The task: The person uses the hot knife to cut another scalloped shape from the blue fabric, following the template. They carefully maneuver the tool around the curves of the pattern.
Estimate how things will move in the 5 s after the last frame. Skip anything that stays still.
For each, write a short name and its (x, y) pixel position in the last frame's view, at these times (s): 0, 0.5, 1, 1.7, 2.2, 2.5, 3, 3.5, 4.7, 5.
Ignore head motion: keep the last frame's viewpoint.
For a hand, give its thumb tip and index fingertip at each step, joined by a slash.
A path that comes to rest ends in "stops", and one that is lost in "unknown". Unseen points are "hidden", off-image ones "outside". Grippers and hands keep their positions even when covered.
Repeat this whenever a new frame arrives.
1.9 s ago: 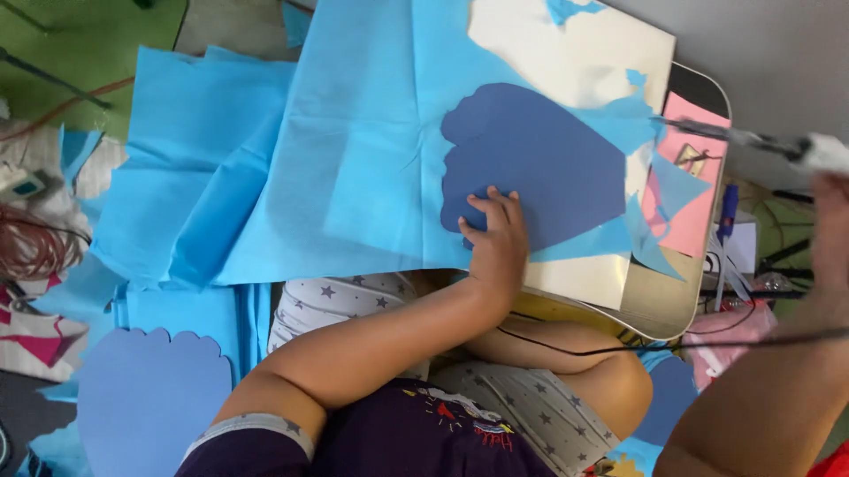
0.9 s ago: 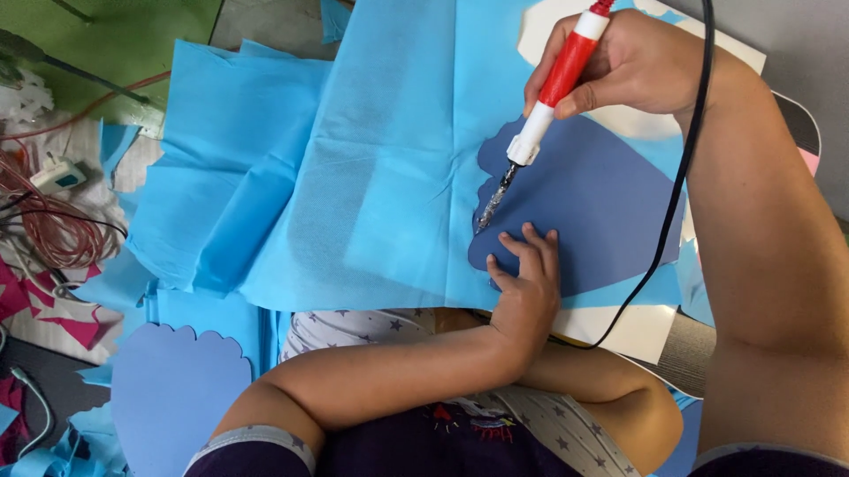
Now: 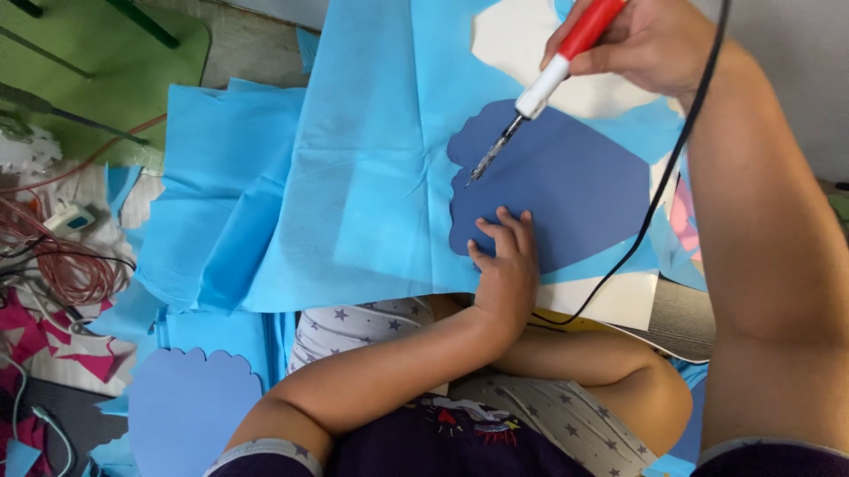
red and white hot knife: (554, 73) (520, 84) (510, 81) (519, 43) (517, 55) (509, 55) (510, 59) (513, 54) (456, 140) (429, 139)
right hand: (570, 69)/(564, 46) (527, 90)/(523, 67) (521, 85)/(507, 67) (529, 39)/(517, 33) (532, 57)/(522, 38) (519, 57)/(509, 40) (518, 57)/(505, 45) (521, 54)/(506, 43) (444, 173)/(462, 145) (423, 171)/(445, 136)

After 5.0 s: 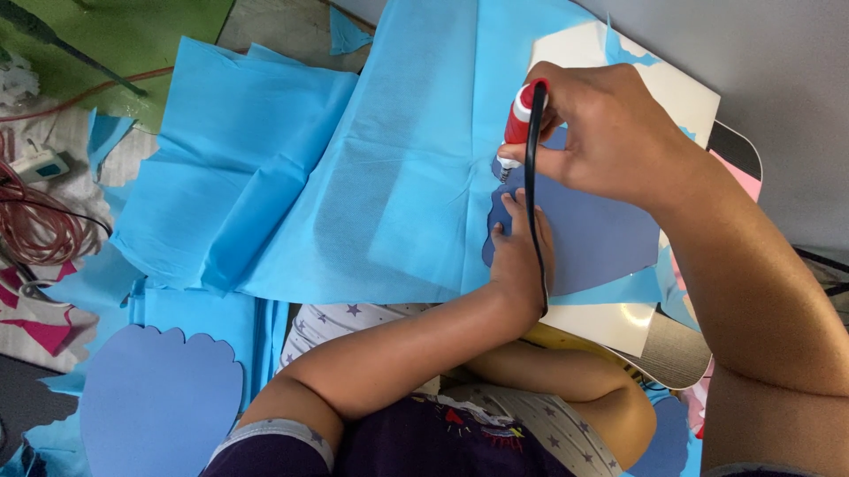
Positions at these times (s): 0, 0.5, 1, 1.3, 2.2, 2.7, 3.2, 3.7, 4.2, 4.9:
red and white hot knife: (517, 127) (528, 129) (538, 131) (537, 126) (524, 73) (527, 54) (540, 50) (550, 48) (556, 47) outside
left hand: (535, 259)/(536, 207) (532, 248)/(534, 203) (532, 262)/(536, 203) (534, 257)/(536, 204) (532, 252)/(535, 205) (528, 240)/(530, 200) (524, 244)/(535, 201) (524, 246)/(535, 200) (523, 246)/(535, 199) (538, 273)/(537, 193)
right hand: (502, 157)/(537, 126) (513, 158)/(539, 129) (520, 154)/(548, 132) (517, 149)/(546, 131) (497, 87)/(538, 67) (505, 44)/(528, 25) (527, 27)/(558, 25) (537, 15)/(576, 15) (549, 13)/(580, 18) outside

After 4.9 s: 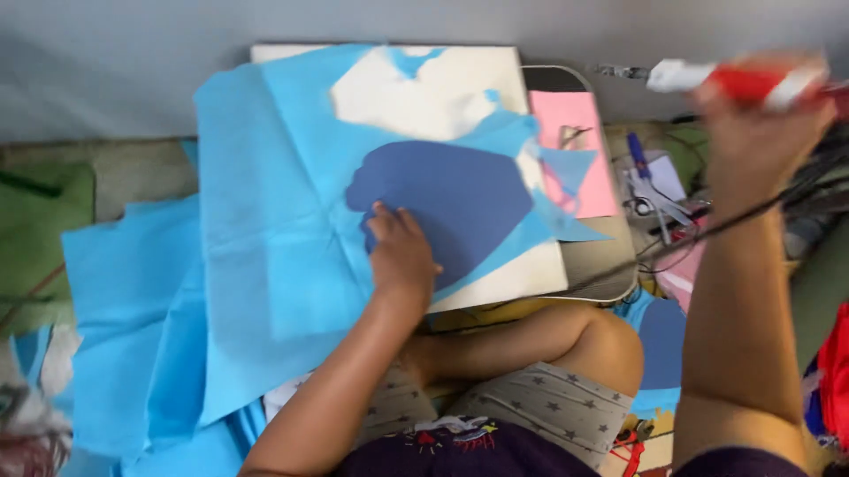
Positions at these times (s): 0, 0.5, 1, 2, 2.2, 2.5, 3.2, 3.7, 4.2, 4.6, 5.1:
red and white hot knife: (710, 81) (622, 188) (611, 184) stops
light blue fabric sheet with cutouts: (279, 212) (279, 212) (279, 212) (306, 209) (306, 209) (304, 212) (281, 232) stops
left hand: (440, 269)/(399, 207) (444, 265)/(405, 204) (446, 261)/(409, 209) (357, 173)/(353, 137) (357, 174)/(350, 138) (359, 175)/(354, 136) (348, 203)/(354, 165) (352, 241)/(377, 221) (347, 239)/(369, 216) (349, 242)/(368, 214) (428, 271)/(426, 233)
right hand: (692, 85)/(717, 80) (614, 192)/(604, 193) (583, 196)/(563, 179) (418, 213)/(410, 182) (418, 215)/(411, 184) (421, 216)/(415, 185) (421, 215)/(416, 183) stops

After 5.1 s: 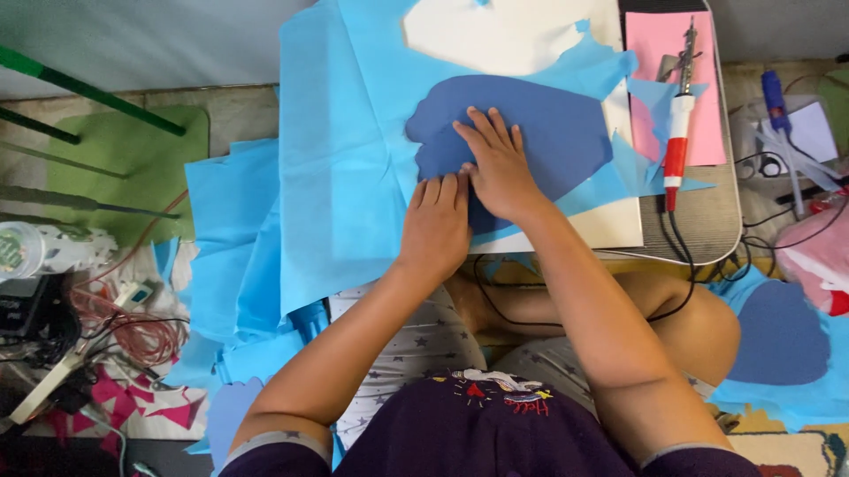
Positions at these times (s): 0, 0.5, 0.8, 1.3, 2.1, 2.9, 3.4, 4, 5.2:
red and white hot knife: (679, 130) (679, 130) (674, 134) (703, 82) (342, 100) (307, 102) (307, 94) (329, 85) (650, 129)
left hand: (464, 216)/(463, 177) (489, 209)/(456, 171) (491, 204)/(451, 164) (481, 210)/(438, 170) (467, 204)/(423, 169) (469, 202)/(424, 169) (472, 202)/(425, 169) (468, 200)/(423, 167) (477, 202)/(440, 165)
right hand: (467, 161)/(459, 120) (736, 132)/(702, 119) (708, 142)/(670, 141) (701, 90)/(724, 75) (359, 119)/(352, 100) (319, 119)/(317, 110) (315, 111)/(315, 105) (332, 102)/(326, 88) (677, 131)/(667, 130)

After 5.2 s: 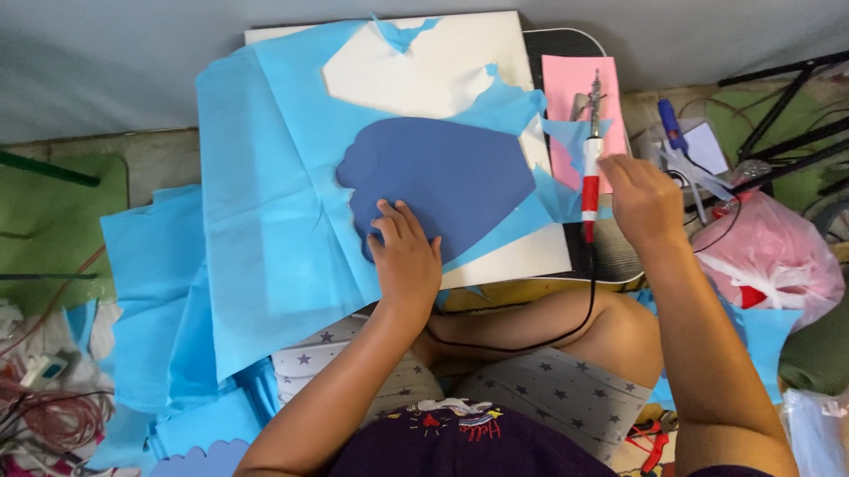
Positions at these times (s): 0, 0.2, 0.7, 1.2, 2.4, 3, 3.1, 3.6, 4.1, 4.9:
dark blue scalloped template: (435, 183) (435, 183) (435, 183) (435, 183) (435, 183) (415, 195) (413, 195) (413, 199) (408, 219) (409, 222)
light blue fabric sheet with cutouts: (272, 199) (272, 199) (268, 192) (265, 198) (271, 187) (269, 178) (267, 176) (252, 188) (249, 199) (238, 186)
left hand: (436, 240)/(397, 206) (435, 239)/(395, 206) (341, 250)/(303, 185) (373, 307)/(375, 276) (406, 227)/(414, 201) (399, 263)/(401, 206) (400, 266)/(400, 202) (414, 243)/(397, 202) (422, 239)/(392, 180) (414, 239)/(388, 180)
right hand: (609, 166)/(601, 165) (502, 190)/(486, 175) (417, 213)/(410, 182) (413, 213)/(407, 182) (429, 305)/(427, 268) (502, 241)/(497, 222) (499, 192)/(492, 164) (471, 146)/(458, 105) (394, 156)/(365, 123) (292, 154)/(253, 128)

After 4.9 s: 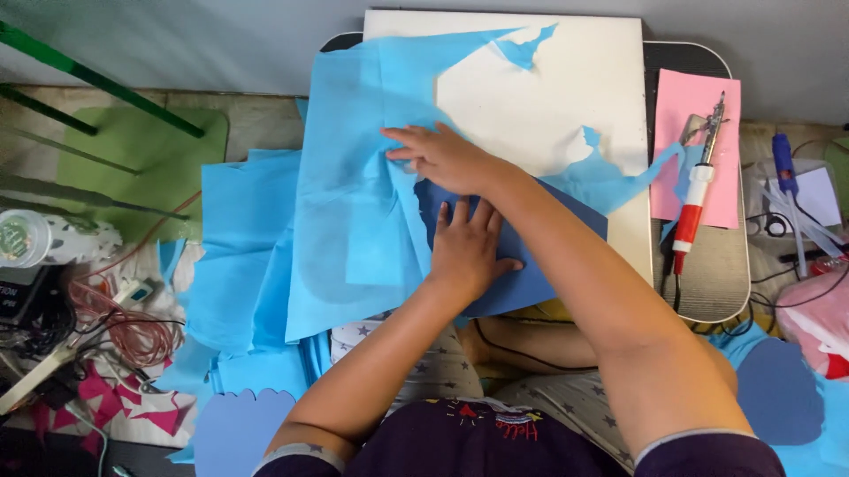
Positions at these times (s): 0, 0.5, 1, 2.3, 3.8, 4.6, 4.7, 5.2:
red and white hot knife: (694, 199) (694, 199) (694, 199) (694, 199) (694, 199) (694, 199) (694, 199) (756, 274)
dark blue scalloped template: (511, 245) (505, 245) (500, 235) (480, 216) (470, 208) stops
left hand: (517, 266)/(502, 201) (518, 275)/(522, 207) (496, 265)/(518, 199) (527, 228)/(503, 192) (529, 232)/(492, 167) stops
right hand: (418, 164)/(387, 134) (578, 198)/(553, 169) (772, 208)/(740, 182) (771, 193)/(742, 175) (577, 250)/(566, 229) (713, 214)/(709, 206) (716, 214)/(700, 202) (737, 281)/(771, 281)

